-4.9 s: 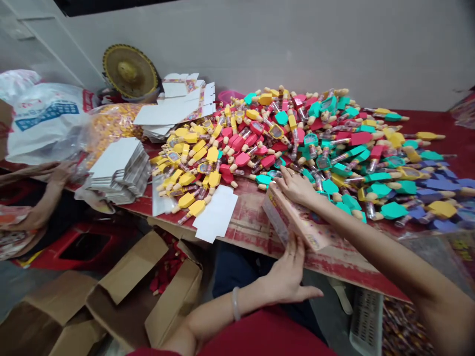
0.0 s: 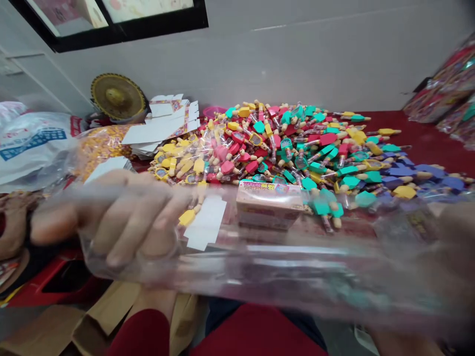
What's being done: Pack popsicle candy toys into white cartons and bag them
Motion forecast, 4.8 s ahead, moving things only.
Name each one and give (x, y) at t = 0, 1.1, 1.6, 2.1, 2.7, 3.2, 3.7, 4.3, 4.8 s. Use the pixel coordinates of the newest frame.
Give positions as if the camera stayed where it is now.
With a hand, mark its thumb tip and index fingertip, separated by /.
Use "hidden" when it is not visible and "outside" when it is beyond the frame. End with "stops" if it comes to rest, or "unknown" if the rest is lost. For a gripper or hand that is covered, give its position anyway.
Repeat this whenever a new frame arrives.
pink printed filled carton: (270, 204) (270, 234) (275, 247) (284, 271) (265, 209) stops
clear plastic bag: (260, 259) (267, 253) (274, 258) (285, 266) (265, 218) (270, 223) stops

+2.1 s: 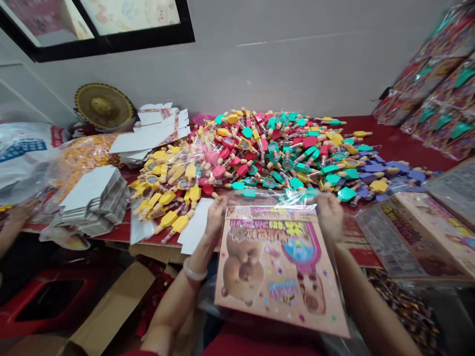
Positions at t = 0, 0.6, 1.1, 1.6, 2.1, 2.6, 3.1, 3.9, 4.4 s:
pink printed filled carton: (278, 267) (257, 210) (259, 207) (259, 207) (259, 207) (259, 207) (259, 207) (258, 223) (258, 224)
clear plastic bag: (278, 262) (258, 219) (263, 224) (262, 223) (263, 222) (264, 226) (263, 218) (258, 226) (258, 225)
left hand: (241, 191)/(244, 196) (253, 246)/(256, 250) (227, 257)/(231, 263) (243, 257)/(239, 274) (239, 254)/(240, 269) (239, 260)/(237, 272) (240, 251)/(256, 247) (232, 230)/(233, 242) (242, 226)/(240, 228)
right hand: (333, 187)/(325, 198) (302, 241)/(296, 245) (266, 271)/(263, 273) (239, 270)/(240, 276) (241, 266)/(241, 268) (299, 290)/(298, 297) (331, 259)/(326, 253) (312, 232)/(311, 245) (294, 233)/(298, 244)

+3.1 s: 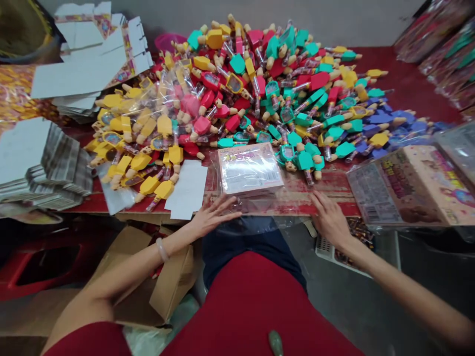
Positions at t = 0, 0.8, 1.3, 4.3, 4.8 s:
pink printed filled carton: (250, 169) (251, 188) (250, 187) hidden hidden
clear plastic bag: (256, 181) (251, 190) (250, 188) hidden hidden
white display carton with tall lid: (93, 71) (93, 71) (93, 71) (85, 58) (90, 65)
left hand: (233, 215)/(249, 210) (222, 197)/(224, 207) (233, 190)/(231, 192) (168, 68)/(163, 70) (154, 60)/(145, 62)
right hand: (321, 216)/(317, 210) (309, 194)/(304, 205) (287, 194)/(291, 204) unknown

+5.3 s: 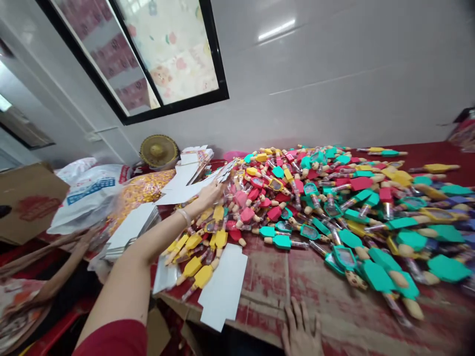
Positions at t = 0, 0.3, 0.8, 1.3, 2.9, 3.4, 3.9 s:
white display carton with tall lid: (204, 184) (205, 190) (316, 272) hidden outside hidden (288, 308)
flat white carton blank: (178, 193) (171, 201) (195, 213) stops
left hand: (231, 190)/(234, 188) (230, 187)/(237, 180) outside (393, 305)/(400, 303) outside/(336, 328) (304, 333)/(298, 302) (288, 297)/(299, 276)

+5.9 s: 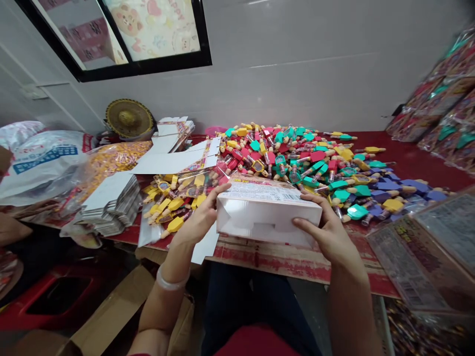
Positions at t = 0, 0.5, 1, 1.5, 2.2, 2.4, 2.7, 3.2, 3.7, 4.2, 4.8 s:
white display carton with tall lid: (267, 212) (269, 209) (250, 161) (268, 184) (274, 184) (272, 184) (270, 180) stops
pink and white cardboard insert: (206, 244) (206, 244) (206, 244) (206, 244) (206, 234) (212, 244) (216, 230) (244, 241) (245, 242) (243, 259) (257, 228)
left hand: (239, 210)/(243, 187) (259, 214)/(244, 190) (303, 255)/(308, 229) (288, 256)/(286, 238) (242, 263)/(232, 245) (237, 267)/(239, 254) (213, 243)/(211, 238) (250, 245)/(254, 251) (254, 247)/(254, 257) (262, 264)/(259, 270) (261, 239)/(248, 223)
right hand: (309, 216)/(313, 197) (307, 217)/(318, 200) (306, 236)/(298, 232) (292, 234)/(296, 221) (299, 235)/(301, 227) (299, 234)/(301, 227) (279, 241)/(288, 228) (273, 229)/(265, 233) (262, 239)/(259, 239) (283, 233)/(283, 231) (307, 225)/(303, 227)

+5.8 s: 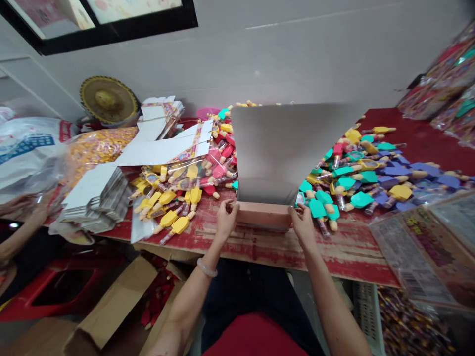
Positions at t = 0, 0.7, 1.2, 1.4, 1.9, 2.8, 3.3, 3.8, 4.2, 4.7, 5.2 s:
white display carton with tall lid: (271, 160) (264, 178) (260, 185) (260, 181) (252, 182) (253, 178) (249, 167) (252, 175) (251, 167) (250, 175) (248, 169)
pink and white cardboard insert: (264, 216) (261, 216) (261, 224) (262, 223) (259, 222) (238, 224) stops
teal popsicle candy toy: hidden hidden hidden hidden (294, 203) (247, 211) (234, 204) (231, 200) (235, 202) stops
teal popsicle candy toy: hidden hidden hidden hidden hidden hidden hidden hidden (325, 203) (322, 203) (250, 216)
left hand: (250, 202)/(245, 200) (249, 204)/(241, 201) (269, 215)/(271, 214) (268, 220)/(273, 215) (276, 224)/(274, 216) (280, 225)/(276, 216) (276, 227)/(278, 223) (248, 187)/(240, 177) (246, 185)/(241, 181) (249, 186)/(241, 182) (249, 188)/(243, 185)
right hand: (301, 205)/(306, 202) (297, 208)/(303, 211) (292, 208)/(292, 204) (290, 208)/(292, 203) (306, 212)/(310, 203) (266, 215)/(259, 208) (249, 200)/(243, 199) (242, 200)/(239, 201) (287, 203)/(296, 190) (328, 207)/(328, 203) (268, 214)/(268, 214)

